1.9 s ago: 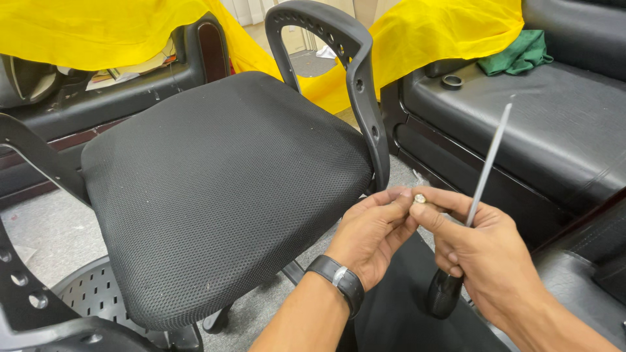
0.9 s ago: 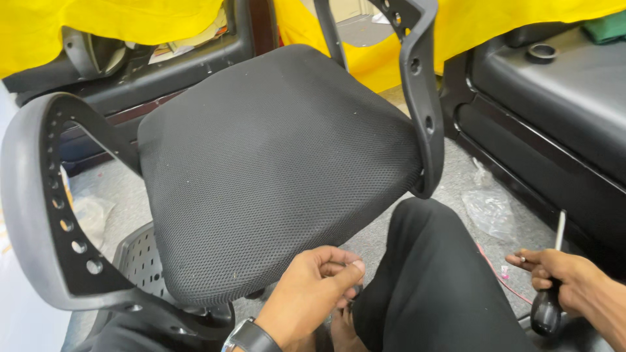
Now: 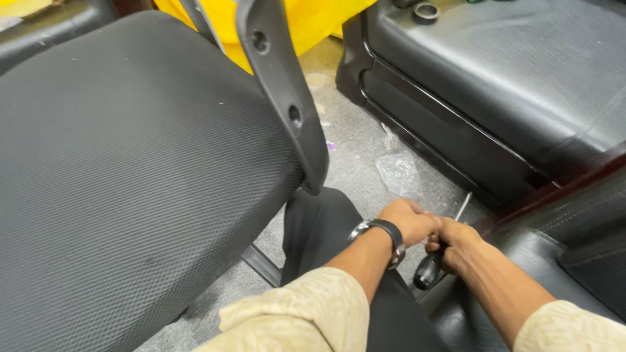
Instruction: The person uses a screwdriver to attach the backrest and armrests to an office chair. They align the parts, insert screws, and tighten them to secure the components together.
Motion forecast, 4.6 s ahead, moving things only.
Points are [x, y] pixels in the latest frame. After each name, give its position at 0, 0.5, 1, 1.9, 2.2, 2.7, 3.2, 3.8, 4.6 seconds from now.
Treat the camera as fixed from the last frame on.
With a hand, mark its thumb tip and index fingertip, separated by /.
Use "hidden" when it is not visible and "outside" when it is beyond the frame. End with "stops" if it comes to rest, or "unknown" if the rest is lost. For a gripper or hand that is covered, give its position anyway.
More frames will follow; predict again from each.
black office chair with armrests: [122, 171] [122, 171] [122, 171] [142, 169] [149, 167] [147, 171] [159, 166] [145, 161] [136, 151]
black-handled screwdriver: [444, 240] [455, 232] [380, 236] [242, 241] [232, 245] [221, 260] [233, 270] [176, 322] [137, 320]
left hand: [439, 225]/[423, 217] [479, 214]/[463, 213] [372, 146]/[381, 150] outside outside outside [33, 347]/[94, 330] outside [82, 348]/[111, 319]
right hand: [428, 215]/[430, 220] [450, 202]/[447, 208] [367, 203]/[357, 222] [199, 234]/[246, 225] [194, 245]/[232, 230] [182, 258]/[225, 229] [180, 263]/[241, 245] [97, 307]/[154, 330] [94, 308]/[126, 331]

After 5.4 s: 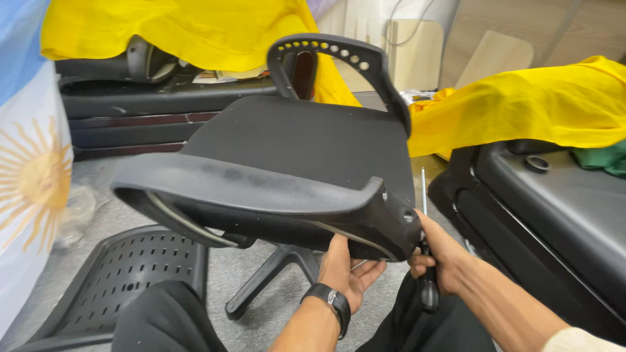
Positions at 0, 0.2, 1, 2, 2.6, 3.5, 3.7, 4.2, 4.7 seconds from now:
black office chair with armrests: [303, 161] [298, 162] [299, 152] [287, 153] [292, 151] [298, 155] [293, 154] [303, 152] [301, 157]
black-handled screwdriver: [425, 244] [428, 239] [412, 225] [410, 198] [386, 267] [374, 262] [376, 266] [375, 263] [373, 269]
left hand: [345, 219]/[362, 235] [350, 222]/[365, 238] [309, 200]/[319, 216] [347, 188]/[359, 201] [351, 185]/[361, 202] [356, 189]/[361, 203] [353, 187]/[364, 205] [354, 186]/[361, 205] [345, 189]/[356, 209]
right hand: [410, 208]/[414, 238] [409, 203]/[417, 232] [391, 199]/[397, 216] [398, 173]/[405, 194] [387, 256]/[375, 256] [379, 257]/[372, 253] [379, 259]/[372, 255] [376, 257]/[373, 254] [374, 262]/[367, 262]

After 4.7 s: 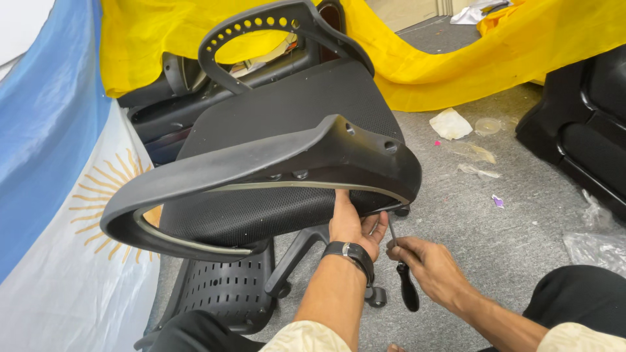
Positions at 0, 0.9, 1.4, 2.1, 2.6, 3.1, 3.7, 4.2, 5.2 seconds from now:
black office chair with armrests: [284, 149] [290, 141] [286, 139] [265, 125] [269, 124] [269, 122] [268, 126] [283, 134] [279, 135]
black-handled screwdriver: [399, 257] [392, 256] [403, 259] [394, 243] [394, 242] [391, 253] [390, 250] [401, 242] [405, 257]
left hand: [340, 175]/[365, 193] [338, 169]/[365, 185] [330, 163]/[358, 186] [309, 137]/[332, 160] [309, 136]/[334, 160] [309, 132]/[324, 177] [318, 137]/[331, 174] [333, 149]/[356, 174] [333, 154]/[355, 174]
right hand: [397, 250]/[393, 248] [382, 274]/[383, 259] [399, 277]/[401, 280] [409, 256]/[394, 261] [401, 253]/[394, 252] [405, 255]/[391, 266] [398, 252]/[385, 261] [407, 255]/[403, 252] [410, 264]/[402, 267]

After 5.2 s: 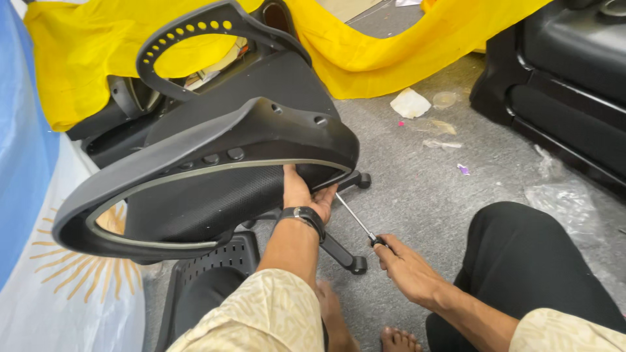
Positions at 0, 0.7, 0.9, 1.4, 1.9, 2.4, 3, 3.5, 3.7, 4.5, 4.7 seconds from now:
black office chair with armrests: [225, 145] [222, 146] [231, 144] [231, 145] [235, 137] [228, 140] [232, 148] [215, 187] [212, 187] [218, 177] [227, 174]
black-handled screwdriver: [374, 239] [385, 233] [386, 232] [393, 230] [382, 228] [376, 231] [356, 261] [345, 302] [358, 310] [303, 249] [308, 241]
left hand: [283, 153]/[312, 168] [298, 134]/[324, 160] [303, 131]/[329, 156] [305, 133]/[332, 155] [304, 127]/[325, 152] [295, 132]/[321, 153] [256, 191]/[286, 205] [231, 237]/[262, 248] [224, 238]/[252, 248] [231, 222]/[253, 244] [234, 223]/[258, 240]
right hand: [378, 245]/[373, 249] [388, 237]/[384, 250] [390, 238]/[385, 249] [397, 236]/[391, 243] [386, 235]/[382, 244] [378, 238]/[375, 246] [361, 274]/[359, 265] [354, 316]/[350, 308] [363, 323]/[365, 316] [274, 197]/[277, 254] [264, 209]/[279, 240]

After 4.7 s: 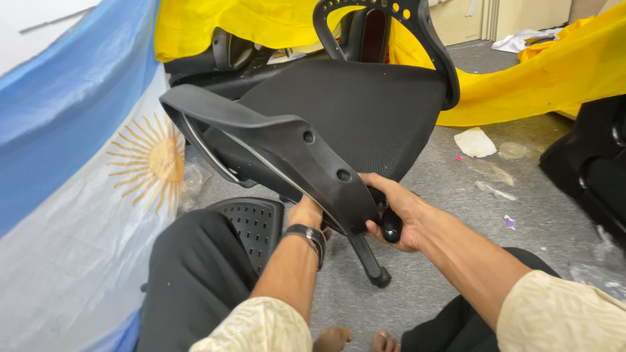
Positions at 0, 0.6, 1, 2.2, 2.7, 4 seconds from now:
black office chair with armrests: [331, 132] [321, 137] [307, 134] [310, 129] [306, 122] [313, 129]
black-handled screwdriver: [387, 210] [400, 214] [404, 213] [421, 204] [414, 201] [411, 206]
left hand: [315, 177]/[325, 202] [356, 280]/[345, 275] [359, 316]/[352, 298] [329, 300]/[323, 288] [332, 197]/[327, 194] [332, 180]/[350, 179]
right hand: [360, 169]/[360, 201] [373, 180]/[378, 204] [371, 179]/[382, 200] [384, 171]/[388, 192] [382, 167]/[382, 189] [378, 166]/[378, 191]

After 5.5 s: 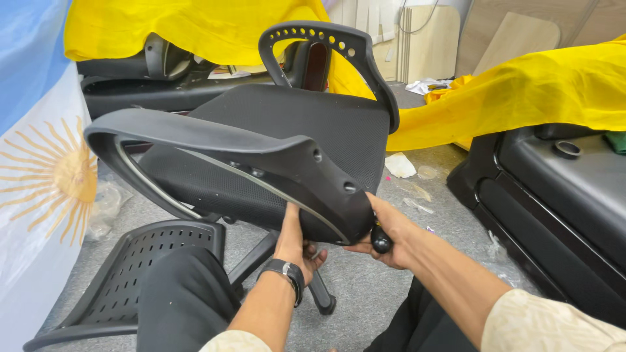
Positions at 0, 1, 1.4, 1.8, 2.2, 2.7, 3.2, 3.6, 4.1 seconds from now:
black office chair with armrests: [274, 156] [291, 145] [291, 142] [292, 142] [295, 141] [287, 144] [282, 144] [288, 148] [299, 147]
black-handled screwdriver: [377, 230] [367, 250] [366, 249] [370, 238] [379, 237] [404, 270] [390, 273] [380, 280] [371, 275]
left hand: [291, 196]/[317, 223] [324, 178]/[353, 203] [329, 177]/[351, 206] [332, 175]/[354, 205] [335, 177]/[353, 204] [333, 177]/[344, 201] [331, 173]/[348, 201] [333, 175]/[353, 205] [330, 175]/[353, 208]
right hand: [359, 189]/[347, 218] [345, 229]/[357, 234] [344, 223]/[350, 232] [359, 222]/[357, 224] [364, 221]/[365, 215] [411, 255]/[394, 252] [391, 270]/[378, 273] [379, 281]/[372, 281] [366, 277]/[364, 276]

